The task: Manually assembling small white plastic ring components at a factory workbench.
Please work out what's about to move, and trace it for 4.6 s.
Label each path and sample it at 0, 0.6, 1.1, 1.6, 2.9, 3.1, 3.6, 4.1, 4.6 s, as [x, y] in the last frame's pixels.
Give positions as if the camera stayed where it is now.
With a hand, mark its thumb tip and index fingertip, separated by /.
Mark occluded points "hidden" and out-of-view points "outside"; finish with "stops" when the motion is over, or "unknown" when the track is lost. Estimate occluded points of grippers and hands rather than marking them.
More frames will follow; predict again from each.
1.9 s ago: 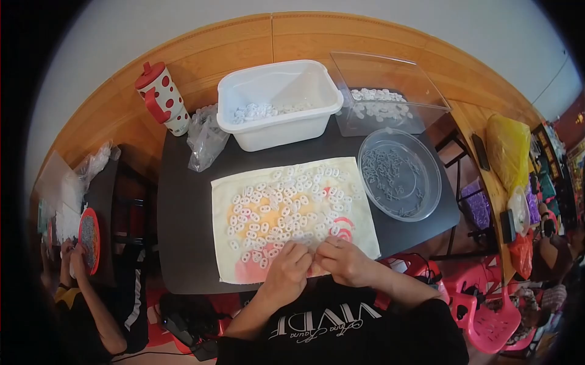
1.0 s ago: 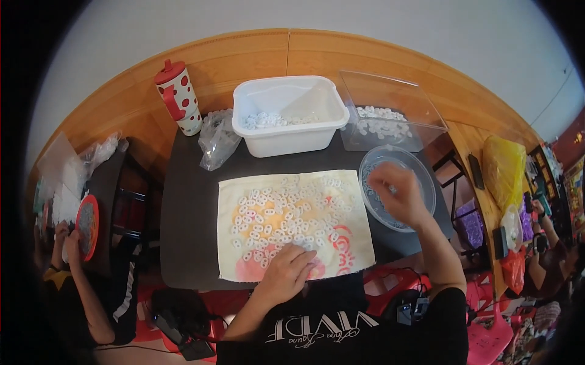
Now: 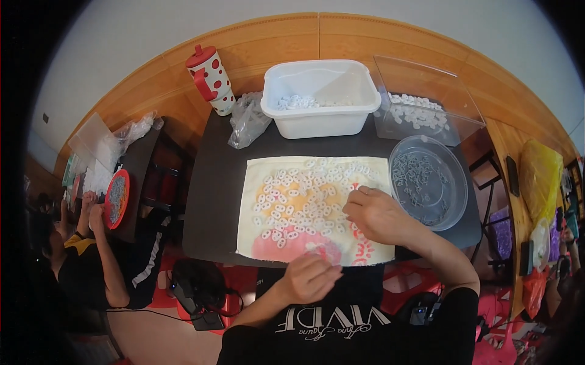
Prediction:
small grey metal pin: hidden hidden hidden hidden hidden hidden [417, 186] [342, 232] [336, 237]
left hand: [334, 273]/[336, 267] [331, 286]/[333, 279] [315, 280]/[316, 273] [301, 247]/[301, 239] [324, 247]/[329, 238] [322, 247]/[327, 238] [326, 245]/[331, 235] [330, 245]/[332, 236] [332, 248]/[330, 231]
right hand: [354, 222]/[350, 215] [332, 237]/[319, 225] [292, 243]/[293, 236] [322, 226]/[316, 217] [424, 200]/[423, 195] [419, 199]/[418, 196] [423, 195]/[417, 189] [344, 234]/[346, 227] [342, 238]/[341, 235]

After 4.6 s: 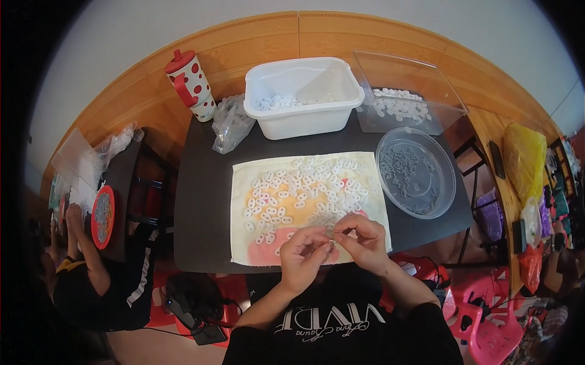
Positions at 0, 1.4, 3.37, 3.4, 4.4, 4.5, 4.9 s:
left hand: [328, 246]/[325, 228] [326, 246]/[324, 233] [326, 245]/[329, 225] [326, 245]/[329, 225] [325, 245]/[331, 231] [325, 246]/[330, 231] [325, 247]/[329, 240]

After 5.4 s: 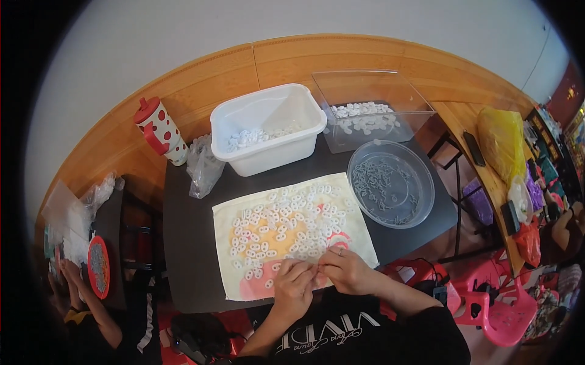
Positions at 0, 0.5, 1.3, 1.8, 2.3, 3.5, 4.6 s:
left hand: [309, 279]/[316, 269] [311, 279]/[315, 271] [311, 274]/[313, 265] [315, 271]/[315, 258] [304, 282]/[308, 260] [309, 283]/[311, 264] [352, 290]/[349, 265]
right hand: [327, 276]/[325, 274] [326, 282]/[324, 276] [326, 268]/[323, 267] [325, 264]/[321, 260] [320, 280]/[313, 273] [317, 290]/[317, 284] [322, 296]/[311, 287]

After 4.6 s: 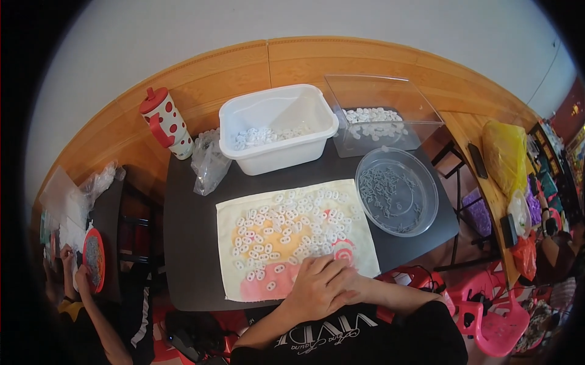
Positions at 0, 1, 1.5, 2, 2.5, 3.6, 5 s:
left hand: [355, 294]/[353, 269] [316, 277]/[311, 262] [306, 284]/[303, 279] [294, 283]/[290, 279] [272, 279]/[270, 273] [300, 272]/[302, 258] [254, 264]/[256, 258]
right hand: [323, 299]/[313, 289] [352, 216]/[348, 212] [328, 227]/[324, 220] [303, 250]/[291, 245] [315, 249]/[307, 246] [357, 229]/[354, 222] [345, 254]/[336, 250]

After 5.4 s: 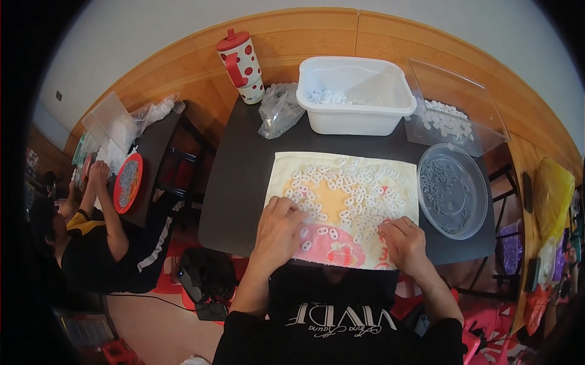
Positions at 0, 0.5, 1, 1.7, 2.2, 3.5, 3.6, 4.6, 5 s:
white oval plastic cover piece: hidden hidden hidden hidden hidden [366, 228] [366, 228] [351, 234] [354, 231]
left hand: [298, 225]/[303, 217] [342, 236]/[349, 231] [342, 239]/[349, 226] [344, 241]/[351, 228] [338, 240]/[343, 230] [340, 242]/[344, 231] [341, 243]/[345, 230] [345, 248]/[349, 227] [347, 248]/[351, 226]
right hand: [387, 236]/[383, 230] [358, 232]/[357, 219] [354, 236]/[354, 223] [355, 235]/[352, 228] [385, 226]/[383, 222] [369, 235]/[366, 229] [368, 234]/[365, 227] [358, 236]/[353, 230] [360, 232]/[357, 227]

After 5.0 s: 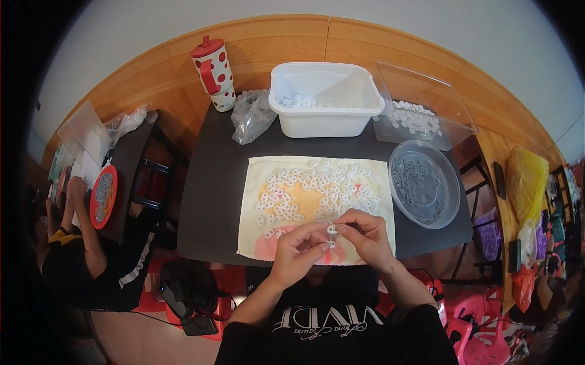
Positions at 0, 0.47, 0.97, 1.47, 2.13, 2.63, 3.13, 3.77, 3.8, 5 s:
left hand: [327, 246]/[329, 224] [327, 246]/[329, 224] [325, 245]/[327, 225] [322, 242]/[326, 229] [319, 247]/[327, 235] [314, 251]/[321, 244] [315, 250]/[320, 246] [318, 247]/[325, 238] [320, 247]/[326, 237] [266, 238]/[266, 227]
right hand: [338, 229]/[334, 225] [337, 232]/[333, 228] [335, 236]/[331, 231] [335, 238]/[333, 234] [338, 248]/[329, 242] [335, 259]/[328, 248] [335, 260]/[328, 251] [356, 232]/[353, 231] [365, 221]/[364, 221] [289, 220]/[285, 216]

